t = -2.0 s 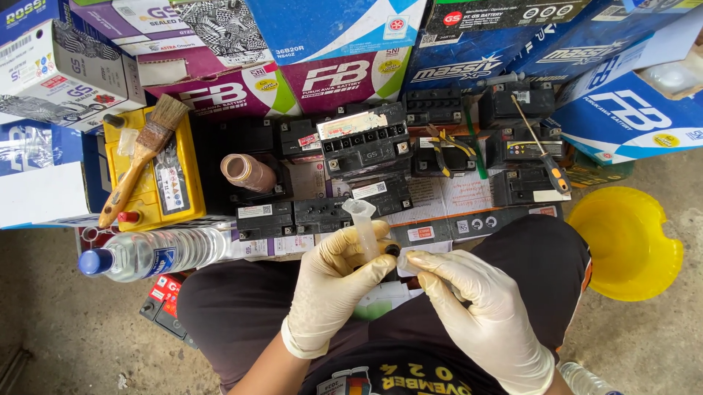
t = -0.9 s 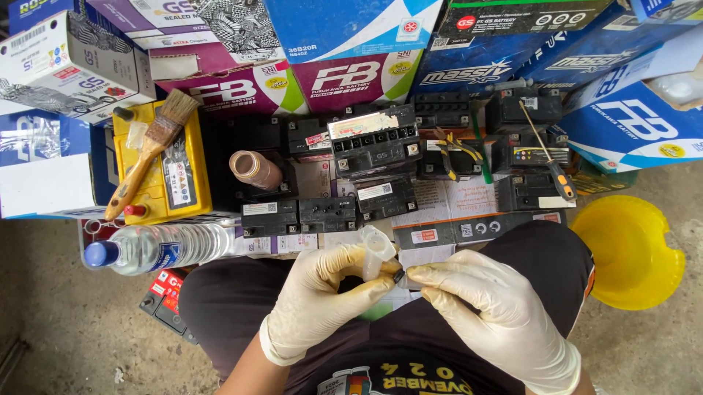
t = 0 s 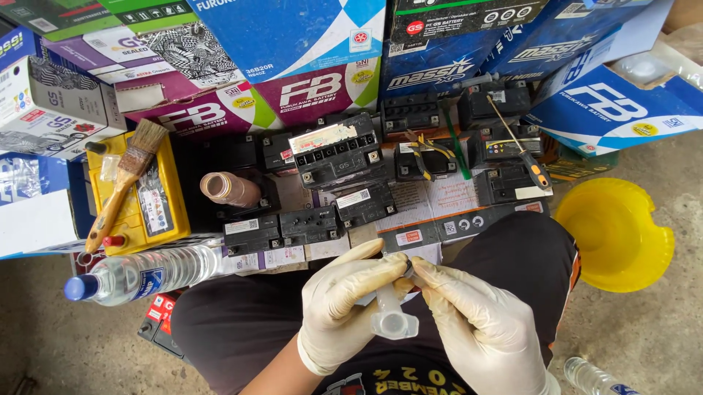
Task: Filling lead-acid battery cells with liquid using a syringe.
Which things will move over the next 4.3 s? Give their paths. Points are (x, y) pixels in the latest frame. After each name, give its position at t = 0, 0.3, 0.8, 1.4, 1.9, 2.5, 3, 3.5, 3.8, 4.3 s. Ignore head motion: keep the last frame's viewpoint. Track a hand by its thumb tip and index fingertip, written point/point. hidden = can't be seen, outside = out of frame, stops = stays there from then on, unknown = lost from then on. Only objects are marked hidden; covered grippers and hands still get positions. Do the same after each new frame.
clear syringe barrel with needle: (389, 307) (391, 320) (392, 340) (370, 288) (362, 307) (369, 328) (372, 321) (340, 277) (342, 293) (338, 298)
translucent syringe plunger: (420, 279) (420, 279) (420, 280) (420, 280) (412, 282) hidden hidden (413, 289) (407, 292) (396, 294)
small black rubber plunger tip: (408, 267) (408, 269) (407, 277) (411, 269) (403, 278) hidden hidden (393, 283) (388, 289) (381, 291)
left hand: (410, 292)/(395, 269) (405, 293)/(402, 276) (407, 296)/(402, 288) (412, 290)/(407, 264) (405, 290)/(397, 272) (406, 300)/(390, 276) (409, 294)/(393, 270) (380, 286)/(387, 277) (378, 292)/(388, 279) (379, 298)/(387, 279)
right hand: (427, 292)/(421, 266) (424, 295)/(422, 269) (425, 304)/(418, 274) (431, 296)/(428, 274) (420, 300)/(420, 278) (415, 302)/(416, 281) (417, 298)/(415, 276) (424, 299)/(406, 275) (414, 311)/(403, 286) (406, 311)/(407, 289)

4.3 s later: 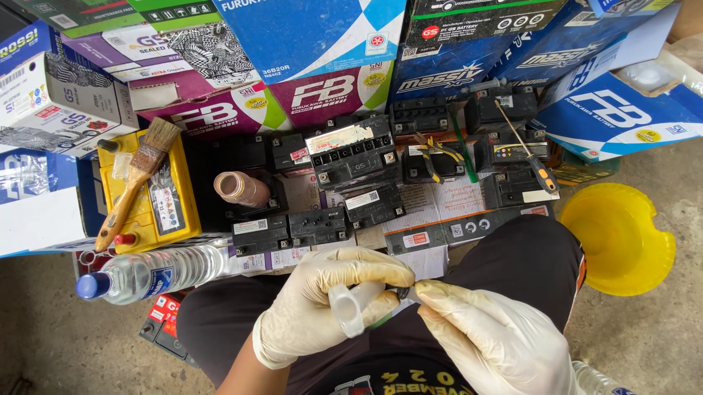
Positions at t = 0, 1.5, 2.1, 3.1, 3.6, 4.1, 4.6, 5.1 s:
clear syringe barrel with needle: (359, 298) (418, 299) (423, 292) (428, 261) (410, 240) (428, 254) (422, 273) (414, 281)
translucent syringe plunger: (416, 295) (448, 291) (453, 288) (460, 281) (477, 264) (498, 274) (493, 291) (465, 296)
small black rubber plunger tip: (402, 292) (436, 282) (440, 280) (445, 268) (447, 243) (464, 259) (461, 281) (435, 287)
left hand: (400, 298)/(409, 280) (427, 288)/(442, 270) (439, 286)/(449, 271) (445, 278)/(446, 278) (427, 266)/(436, 248) (410, 260)/(425, 219) (406, 279)/(406, 205) (411, 276)/(418, 259)
right hand: (425, 312)/(427, 290) (459, 284)/(438, 278) (467, 295)/(446, 275) (476, 279)/(447, 273) (500, 272)/(476, 252) (531, 290)/(509, 264) (519, 306)/(512, 272) (471, 315)/(469, 278)

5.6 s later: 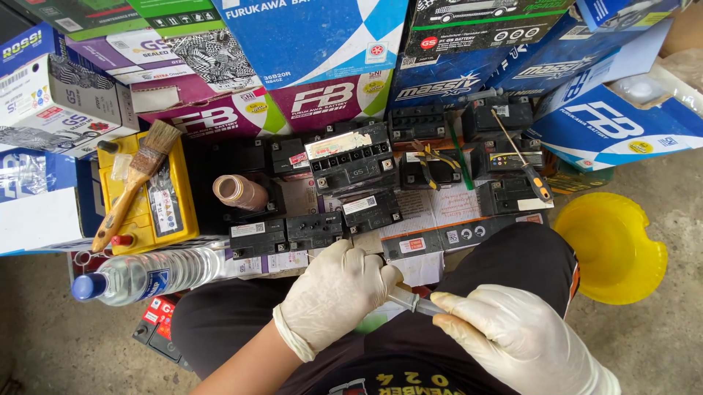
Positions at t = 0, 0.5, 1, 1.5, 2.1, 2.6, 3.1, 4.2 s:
clear syringe barrel with needle: (398, 294) (394, 291) (403, 296) (410, 306) (407, 306) (407, 307) (405, 307) (311, 296)
translucent syringe plunger: (433, 309) (426, 304) (435, 310) (437, 319) (441, 317) (440, 319) (437, 321) (367, 348)
left hand: (367, 266)/(375, 283) (393, 274)/(370, 283) (420, 302)/(390, 291) (429, 298)/(394, 298) (415, 304)/(391, 296) (420, 306)/(390, 295) (421, 307)/(391, 295) (256, 224)/(281, 280)
right hand: (438, 323)/(436, 294) (428, 314)/(428, 291) (429, 321)/(431, 299) (425, 324)/(428, 309) (420, 312)/(419, 312) (417, 312)/(414, 312) (416, 313)/(416, 317) (445, 373)/(376, 289)

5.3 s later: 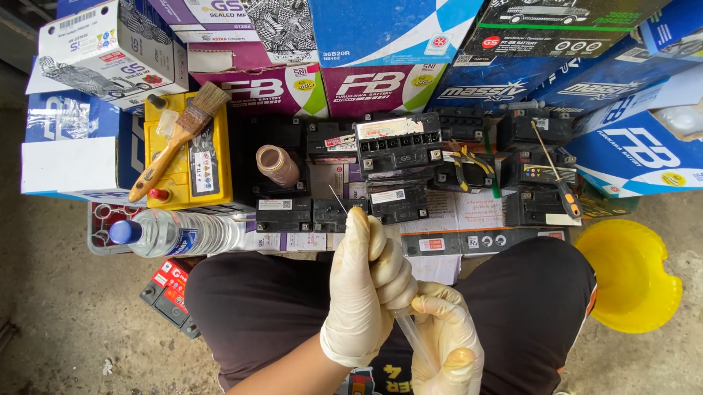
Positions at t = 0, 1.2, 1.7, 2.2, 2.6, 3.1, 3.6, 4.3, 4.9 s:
clear syringe barrel with needle: (384, 280) (392, 271) (414, 290) (386, 261) (369, 262) (366, 264) (366, 262) (395, 256) (377, 246)
translucent syringe plunger: (420, 343) (427, 339) (421, 323) (416, 308) (408, 303) hidden hidden (405, 310) (399, 315)
small black rubber plunger tip: hidden hidden hidden (366, 235) (349, 232) hidden hidden (388, 223) (377, 244)
left hand: (353, 210)/(368, 260) (350, 230)/(388, 255) (357, 234)/(398, 255) (349, 230)/(388, 238) (328, 226)/(365, 228) (337, 243)/(372, 242) (334, 234)/(371, 235) (383, 264)/(423, 259) (363, 260)/(404, 256)
right hand: (464, 356)/(423, 309) (525, 357)/(447, 298) (535, 349)/(453, 302) (438, 300)/(438, 250) (398, 310)/(401, 293) (396, 302)/(393, 298) (401, 309)/(390, 308) (415, 315)/(410, 274) (407, 323)/(382, 320)

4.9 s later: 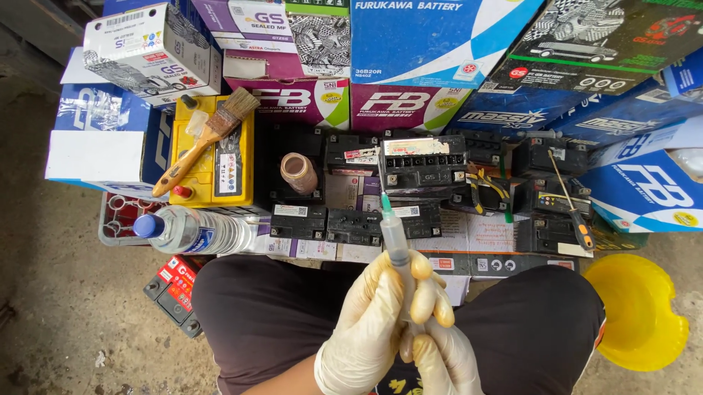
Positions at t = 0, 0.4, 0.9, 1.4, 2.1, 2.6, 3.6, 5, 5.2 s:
clear syringe barrel with needle: (400, 261) (399, 261) (409, 255) (428, 249) (434, 273) (450, 270) (536, 105) (487, 99) (484, 102)
translucent syringe plunger: (415, 331) (415, 331) (419, 331) (414, 322) (426, 334) (482, 325) (565, 63) (507, 72) (504, 77)
small black rubber plunger tip: (400, 259) (399, 264) (410, 259) (428, 250) hidden hidden hidden hidden hidden
left hand: (389, 274)/(428, 273) (387, 268)/(425, 265) (400, 269)/(437, 238) (414, 315)/(412, 229) (430, 366)/(437, 302) (436, 314)/(453, 276) (528, 133)/(546, 88) (489, 121)/(495, 104) (486, 128)/(494, 97)
right hand: (423, 341)/(397, 335) (417, 343)/(403, 362) (388, 369)/(426, 294) (399, 347)/(422, 278) (413, 338)/(423, 315) (476, 352)/(467, 299) (578, 62)/(534, 58) (505, 68)/(486, 68) (500, 73)/(484, 70)

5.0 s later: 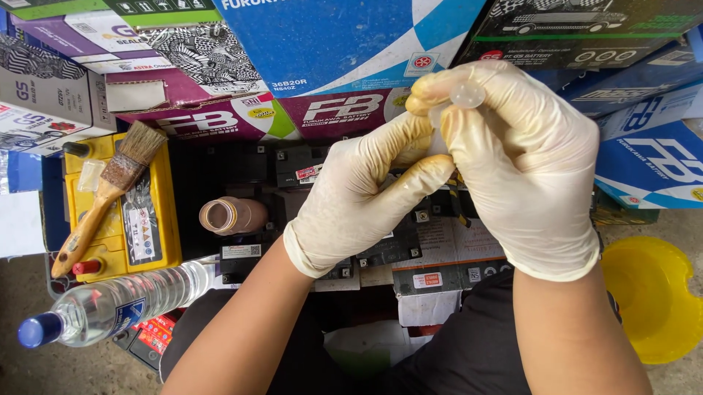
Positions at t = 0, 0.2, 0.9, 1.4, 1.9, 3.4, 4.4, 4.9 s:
clear syringe barrel with needle: (439, 137) (435, 142) (430, 158) (433, 154) (430, 150) (436, 155) (437, 156) (449, 161)
translucent syringe plunger: (462, 100) (457, 110) (450, 139) (453, 126) (449, 105) (460, 99) (449, 129) (478, 124)
left hand: (446, 168)/(454, 135) (444, 175)/(452, 122) (440, 191)/(442, 146) (438, 178)/(448, 162) (439, 180)/(451, 148) (440, 184)/(451, 141) (441, 189)/(452, 146) (424, 181)/(437, 113)
right hand: (456, 97)/(431, 91) (449, 109)/(427, 98) (438, 146)/(421, 125) (453, 130)/(420, 121) (449, 108)/(419, 103) (455, 97)/(434, 92) (500, 86)/(472, 71) (599, 89)/(541, 73)

